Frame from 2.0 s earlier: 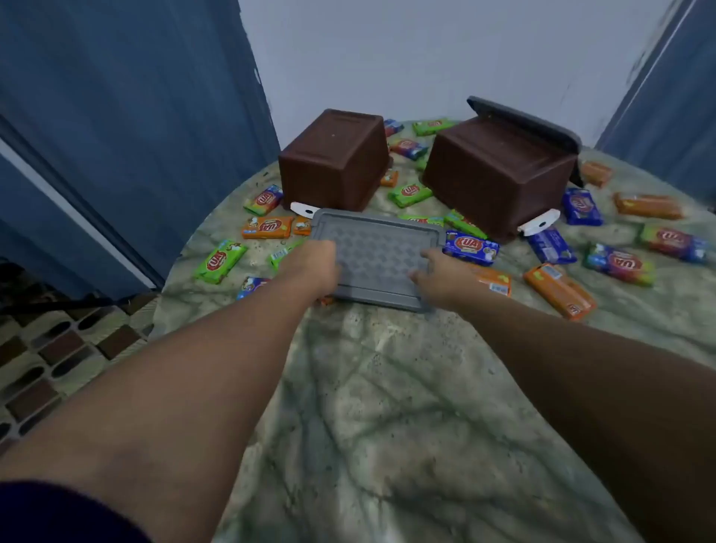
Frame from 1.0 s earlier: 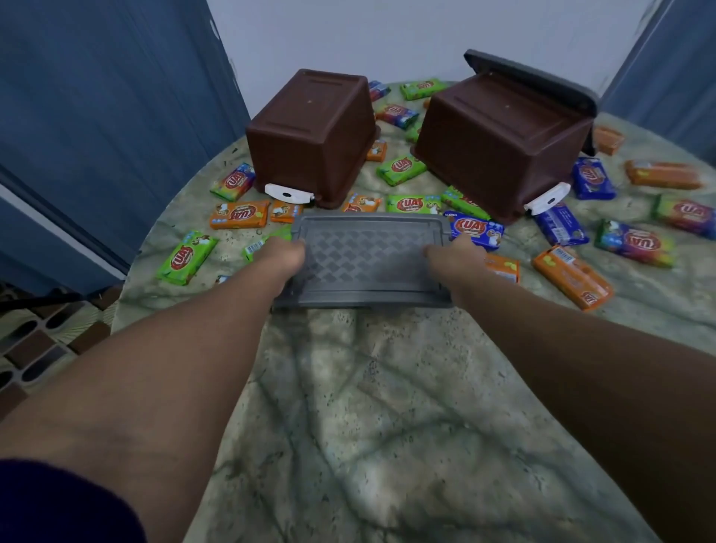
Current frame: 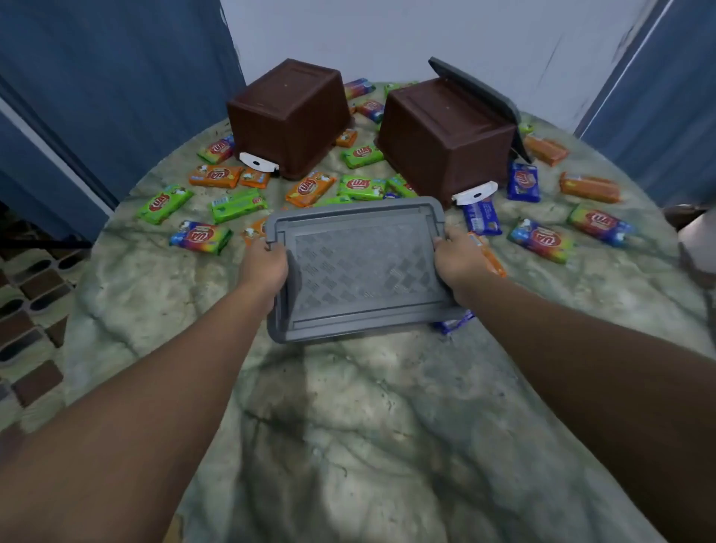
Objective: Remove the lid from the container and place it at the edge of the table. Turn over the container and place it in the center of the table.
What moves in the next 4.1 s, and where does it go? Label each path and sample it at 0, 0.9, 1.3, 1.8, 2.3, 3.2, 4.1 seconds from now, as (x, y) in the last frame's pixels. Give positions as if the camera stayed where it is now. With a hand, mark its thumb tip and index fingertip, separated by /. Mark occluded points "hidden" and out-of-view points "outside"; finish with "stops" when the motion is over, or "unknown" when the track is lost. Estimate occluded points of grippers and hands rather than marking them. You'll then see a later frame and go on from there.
gray plastic lid: (364, 270) (486, 323) (545, 352) (563, 375) (567, 349) stops
left hand: (276, 245)/(280, 259) (415, 302)/(407, 330) (478, 348)/(469, 373) (503, 371)/(499, 396) (450, 292)/(435, 261) (285, 234)/(278, 210) (210, 196)/(212, 188)
right hand: (439, 237)/(433, 235) (574, 286)/(559, 282) (638, 305)/(624, 301) (624, 334)/(638, 325) (525, 276)/(528, 240) (330, 233)/(345, 204) (243, 197)/(257, 189)

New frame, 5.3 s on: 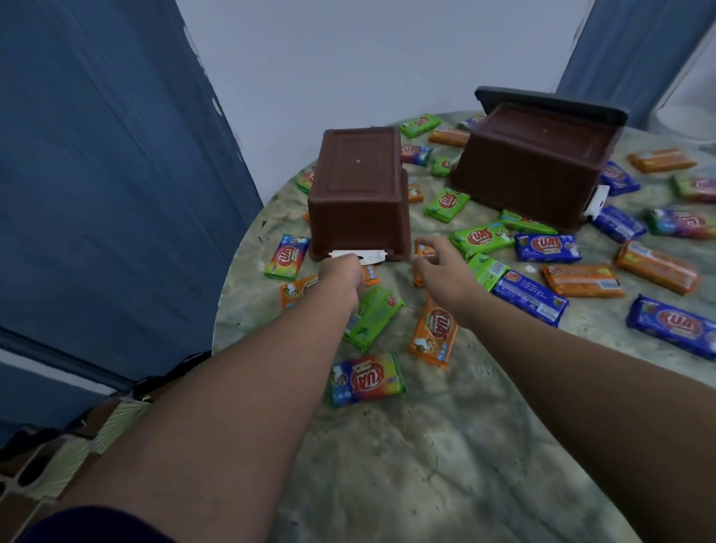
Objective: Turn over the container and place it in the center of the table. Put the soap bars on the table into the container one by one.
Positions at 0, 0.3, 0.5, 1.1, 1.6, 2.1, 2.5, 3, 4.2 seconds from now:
brown plastic container: (359, 195) (359, 193) (360, 194) (359, 178) (367, 178) (382, 235) (369, 263) (397, 310) (569, 441)
left hand: (353, 264)/(352, 261) (355, 256)/(358, 253) (361, 255)/(361, 256) (364, 212)/(361, 218) (309, 227)/(318, 205) (297, 223)/(305, 195) (251, 244)/(264, 234) (288, 279)/(294, 274) (475, 371)/(468, 359)
right hand: (412, 253)/(412, 241) (402, 242)/(404, 230) (405, 243)/(404, 233) (410, 234)/(412, 226) (447, 202)/(429, 213) (520, 201)/(463, 216) (510, 224)/(461, 243) (506, 259)/(483, 280) (577, 331)/(545, 315)

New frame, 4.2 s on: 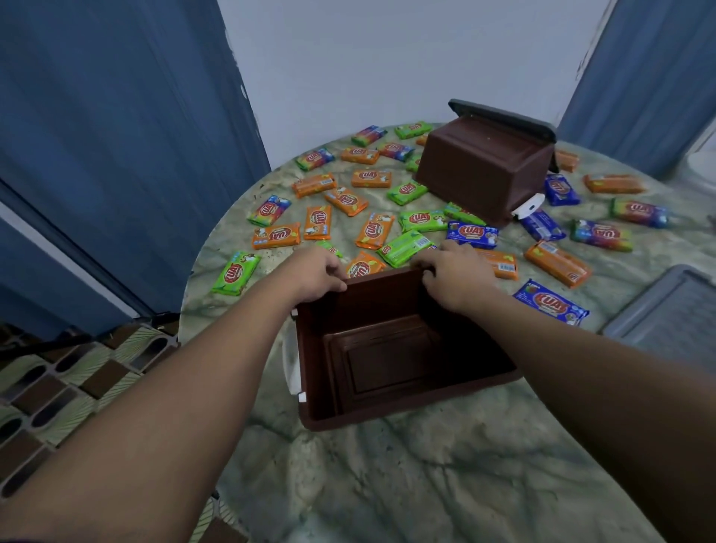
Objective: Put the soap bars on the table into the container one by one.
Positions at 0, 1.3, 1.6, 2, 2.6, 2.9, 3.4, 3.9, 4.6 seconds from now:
brown plastic container: (401, 347) (412, 365) stops
orange soap bar: (364, 266) (365, 275) (370, 275) (382, 252) (379, 235) (386, 223) (394, 287) (390, 347) (391, 345)
blue soap bar: hidden (432, 266) (437, 266) (431, 264) (429, 240) (425, 219) (430, 287) (412, 339) (416, 340)
left hand: (346, 285)/(346, 279) (353, 280)/(351, 268) (374, 287)/(360, 272) (378, 262)/(369, 247) (391, 246)/(370, 233) (409, 232)/(377, 217) (410, 314)/(383, 262) (388, 374)/(384, 333) (387, 340)/(382, 332)
right hand: (424, 270)/(412, 260) (430, 260)/(436, 259) (436, 268)/(450, 260) (432, 281)/(439, 252) (417, 249)/(450, 240) (408, 237)/(449, 217) (428, 320)/(437, 272) (430, 354)/(416, 316) (414, 317)/(424, 305)

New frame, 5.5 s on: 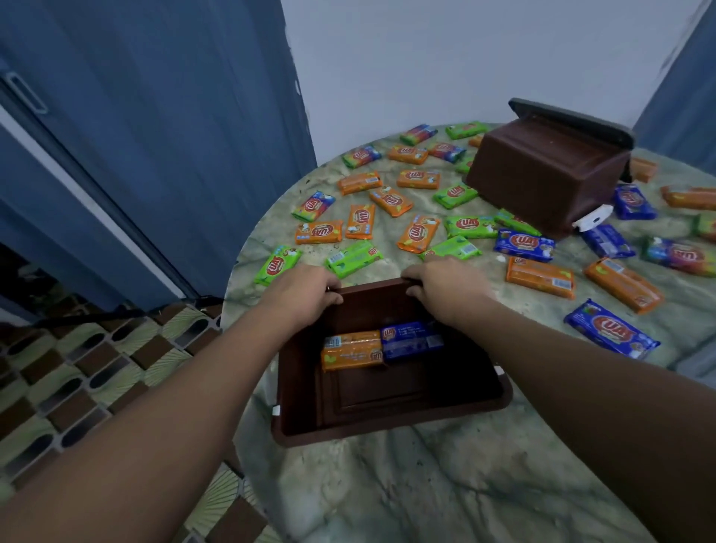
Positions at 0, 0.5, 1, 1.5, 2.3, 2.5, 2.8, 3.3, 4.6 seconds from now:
rainbow soap bar: (325, 287) (325, 287) (335, 293) (322, 269) (349, 244) (365, 241) (377, 266) (379, 352) (330, 323)
green soap bar: (354, 257) (354, 257) (353, 256) (344, 269) (374, 235) (389, 226) (403, 247) (403, 330) (407, 339)
left hand: (341, 297)/(339, 290) (329, 274)/(331, 272) (326, 292)/(332, 275) (321, 283)/(312, 267) (349, 259)/(339, 237) (365, 258)/(351, 234) (388, 288)/(369, 241) (389, 382)/(379, 327) (323, 321)/(301, 297)
right hand: (406, 287)/(403, 277) (370, 246)/(376, 246) (362, 263)/(366, 248) (371, 272)/(334, 243) (357, 252)/(384, 223) (371, 248)/(403, 214) (383, 278)/(422, 235) (407, 370)/(414, 315) (436, 309)/(460, 280)

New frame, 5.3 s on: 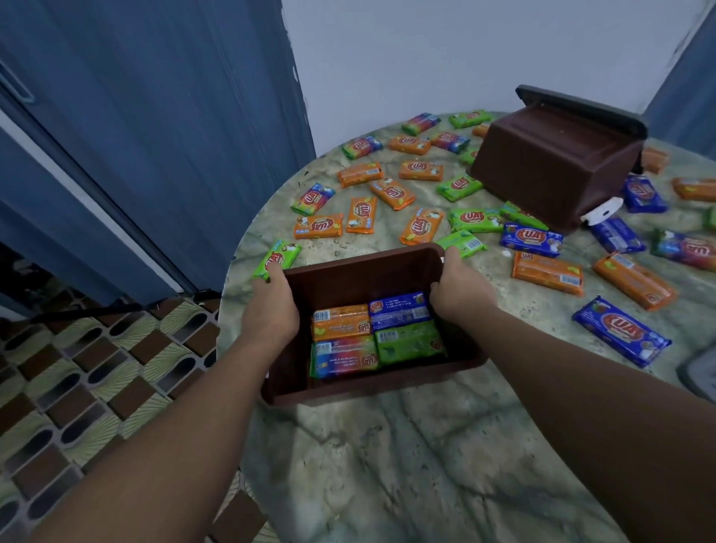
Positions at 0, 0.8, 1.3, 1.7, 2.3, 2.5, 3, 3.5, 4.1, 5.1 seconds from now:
brown plastic container: (369, 325) (353, 293) (346, 299) stops
green soap bar: (276, 259) (276, 259) (276, 259) (278, 263) (285, 226) (283, 219) (287, 223) (306, 200) (348, 237) (353, 296)
orange soap bar: (318, 226) (318, 226) (318, 226) (318, 226) (313, 226) (312, 230) (316, 243) (339, 191) (378, 229) (375, 289)
left hand: (280, 301)/(275, 274) (289, 259)/(276, 245) (256, 209)/(259, 217) (279, 263)/(267, 258) (282, 235)/(281, 231) (277, 230)/(273, 221) (276, 231)/(270, 221) (297, 208)/(287, 195) (334, 256)/(322, 211) (339, 302)/(347, 280)
right hand: (439, 283)/(445, 267) (421, 261)/(432, 245) (350, 207)/(362, 198) (316, 212)/(325, 212) (307, 227)/(316, 213) (306, 238)/(311, 211) (318, 254)/(326, 225) (314, 204)/(348, 180) (361, 248)/(387, 208) (384, 288)/(379, 278)

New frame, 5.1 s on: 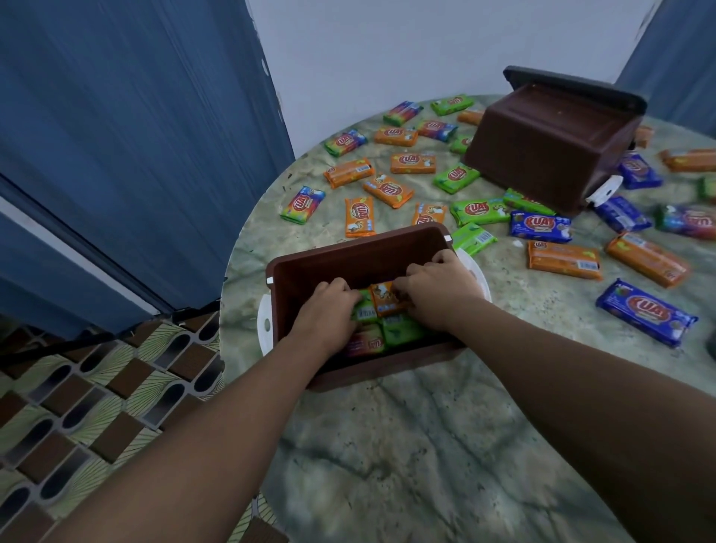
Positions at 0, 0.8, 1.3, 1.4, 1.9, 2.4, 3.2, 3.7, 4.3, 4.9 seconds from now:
brown plastic container: (369, 307) (377, 310) (367, 303) (359, 298) (337, 276) (356, 277) stops
green soap bar: (362, 306) (334, 287) stops
orange soap bar: (387, 297) (387, 281) stops
orange soap bar: (428, 214) (428, 214) (428, 214) (428, 214) (428, 214) (428, 214) (431, 222) (435, 226) (438, 172) (421, 147)
green soap bar: (472, 238) (472, 238) (472, 238) (472, 238) (472, 238) (472, 238) (458, 241) (459, 240) (463, 237) (478, 188)
left hand: (357, 318)/(362, 293) (315, 283)/(294, 256) (279, 288)/(265, 261) (273, 281)/(261, 254) (266, 251)/(261, 223) (358, 196)/(348, 183) (435, 218)/(418, 210) (438, 225)/(424, 221) (434, 186)/(409, 157) (428, 156)/(409, 140)
right hand: (405, 298)/(397, 287) (425, 253)/(448, 227) (435, 268)/(444, 246) (429, 267)/(438, 243) (405, 257)/(427, 230) (455, 204)/(464, 219) (449, 225)/(496, 230) (438, 227)/(505, 231) (431, 252)/(494, 241) (449, 187)/(507, 202)

